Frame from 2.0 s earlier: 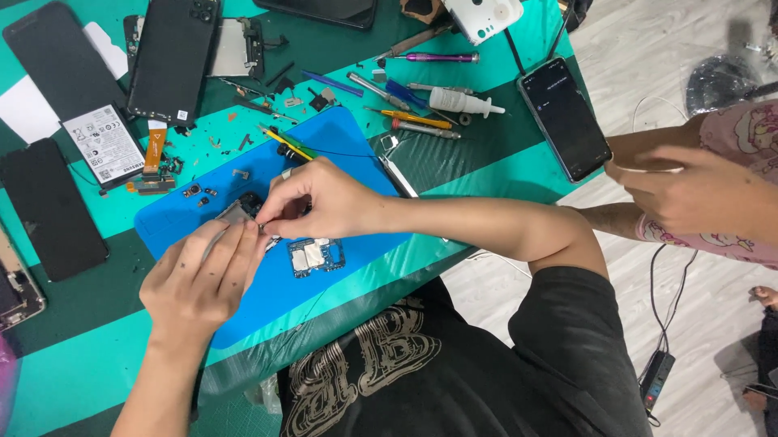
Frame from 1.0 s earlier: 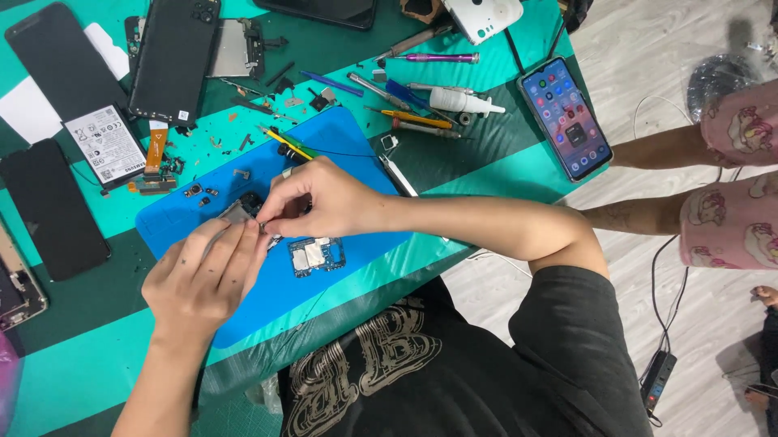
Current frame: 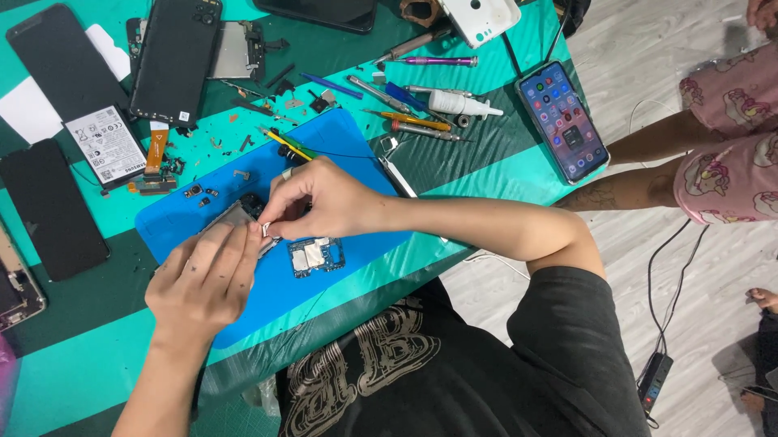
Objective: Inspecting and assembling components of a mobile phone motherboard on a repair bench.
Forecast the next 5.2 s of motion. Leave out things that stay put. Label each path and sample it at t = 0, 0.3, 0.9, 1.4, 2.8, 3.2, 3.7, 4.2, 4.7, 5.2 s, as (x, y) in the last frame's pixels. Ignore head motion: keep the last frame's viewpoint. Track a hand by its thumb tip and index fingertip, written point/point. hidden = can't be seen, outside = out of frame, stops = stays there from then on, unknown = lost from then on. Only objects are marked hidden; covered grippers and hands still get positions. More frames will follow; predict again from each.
left hand: (249, 233)/(254, 230) (242, 238)/(255, 230) (269, 235)/(251, 228) (254, 223)/(254, 219) (252, 251)/(266, 245) (249, 245)/(262, 241) (254, 230)/(250, 222) (249, 222)/(254, 226) (254, 222)/(259, 233) (253, 224)/(250, 235)
right hand: (266, 233)/(256, 226) (268, 230)/(258, 225) (268, 228)/(252, 217) (264, 222)/(247, 212) (274, 225)/(282, 223) (264, 226)/(267, 216) (262, 224)/(263, 214) (258, 226)/(255, 228) (258, 222)/(264, 232) (257, 224)/(273, 238)

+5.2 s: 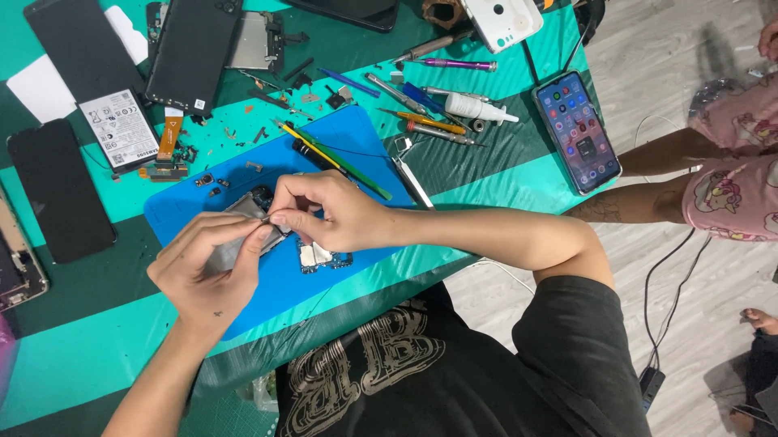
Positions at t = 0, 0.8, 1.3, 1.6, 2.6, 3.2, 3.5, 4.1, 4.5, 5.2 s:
left hand: (268, 216)/(264, 227) (262, 221)/(260, 221) (266, 210)/(267, 206) (270, 214)/(270, 211) (274, 222)/(272, 242) (275, 219)/(273, 234) (266, 215)/(269, 226) (261, 215)/(253, 220) (260, 212)/(263, 208) (265, 213)/(269, 211)
right hand: (272, 217)/(287, 231) (271, 212)/(275, 216) (276, 209)/(276, 214) (275, 214)/(272, 216) (283, 227)/(282, 232) (284, 217)/(291, 227) (277, 206)/(288, 221) (277, 221)/(274, 231) (280, 216)/(276, 225) (281, 209)/(276, 215)

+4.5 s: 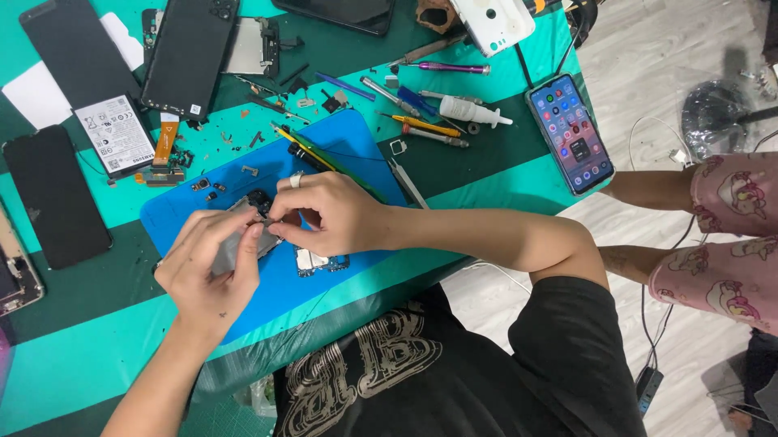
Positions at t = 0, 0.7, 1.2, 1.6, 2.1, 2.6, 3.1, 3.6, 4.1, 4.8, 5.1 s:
tiny metal phone component: (264, 220) (266, 214) (265, 216) (266, 222) (263, 227) (263, 233) (265, 230) (268, 233) (259, 233) (256, 236) (256, 242)
left hand: (256, 216)/(259, 211) (261, 217)/(265, 215) (267, 219)/(266, 217) (266, 222)/(266, 224) (256, 224)/(260, 228) (255, 230)/(263, 236) (257, 224)/(269, 231) (251, 235)/(257, 228) (242, 232)/(252, 230) (240, 237)/(254, 234) (242, 238)/(256, 235)
right hand: (276, 219)/(272, 229) (277, 212)/(272, 218) (272, 212)/(263, 212) (274, 218)/(257, 224) (272, 225)/(259, 231) (273, 239)/(254, 237) (277, 238)/(256, 230) (275, 237)/(264, 238) (270, 231)/(261, 235) (261, 232)/(257, 230) (254, 241)/(257, 240)

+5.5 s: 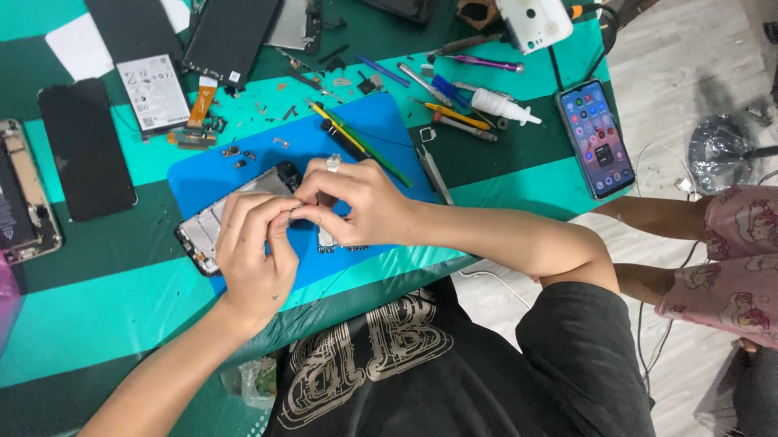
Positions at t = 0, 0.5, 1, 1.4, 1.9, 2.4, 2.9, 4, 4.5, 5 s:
tiny metal phone component: (295, 209) (301, 203) (298, 179) (299, 183) (295, 185) (296, 189) (293, 190) (296, 209) (306, 195) (297, 187)
left hand: (281, 205)/(296, 200) (282, 203)/(302, 201) (277, 188)/(297, 177) (295, 189)/(298, 177) (298, 184)/(296, 179) (295, 188)/(296, 185) (301, 184)/(295, 181) (290, 209)/(293, 188) (298, 207)/(301, 195) (282, 210)/(299, 192)
right hand: (291, 208)/(300, 207) (294, 206)/(305, 206) (295, 184)/(300, 177) (296, 188)/(298, 183) (301, 188)/(293, 192) (302, 188)/(297, 198) (300, 187)/(296, 197) (306, 203)/(303, 209) (310, 193)/(309, 203) (305, 187)/(296, 195)

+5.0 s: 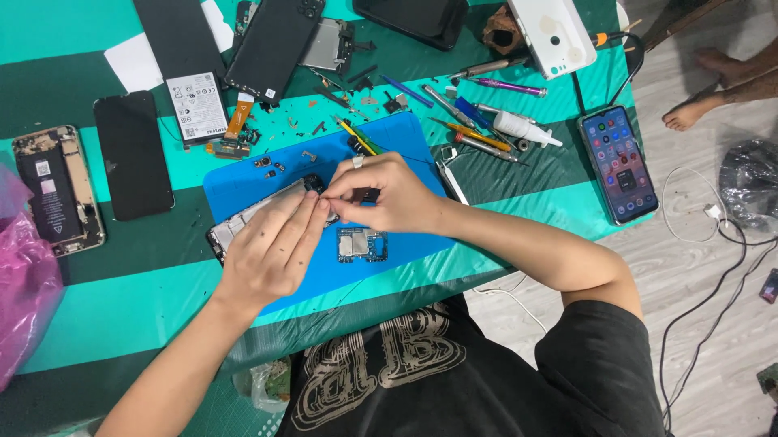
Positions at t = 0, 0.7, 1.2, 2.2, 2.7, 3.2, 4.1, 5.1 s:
left hand: (308, 220)/(325, 204) (303, 217)/(310, 211) (308, 220)/(309, 214) (304, 218)/(305, 212) (311, 205)/(308, 204) (313, 204)/(314, 212) (315, 196)/(325, 203) (308, 191)/(305, 187)

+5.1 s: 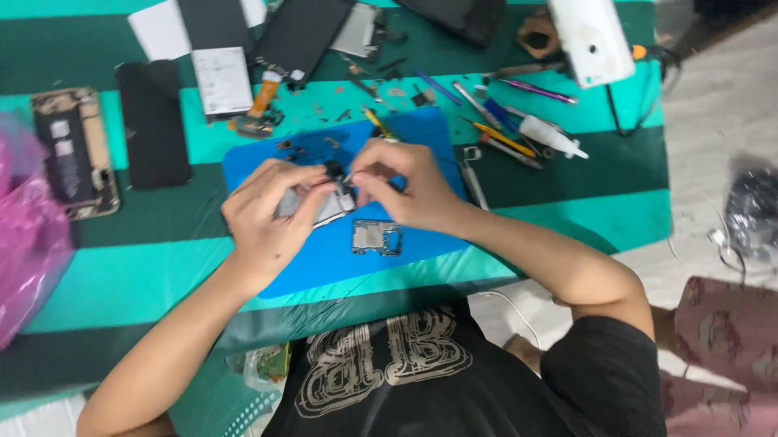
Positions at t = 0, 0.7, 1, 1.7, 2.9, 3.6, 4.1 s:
left hand: (333, 175)/(331, 171) (328, 183)/(330, 175) (331, 188)/(333, 178) (340, 196)/(338, 185) (333, 182)/(337, 176) (329, 185)/(338, 186) (335, 189)/(346, 189)
right hand: (353, 175)/(352, 181) (363, 175)/(367, 171) (352, 193)/(352, 176) (346, 195)/(341, 173) (344, 186)/(336, 175) (345, 182)/(335, 179) (344, 184)/(340, 183)

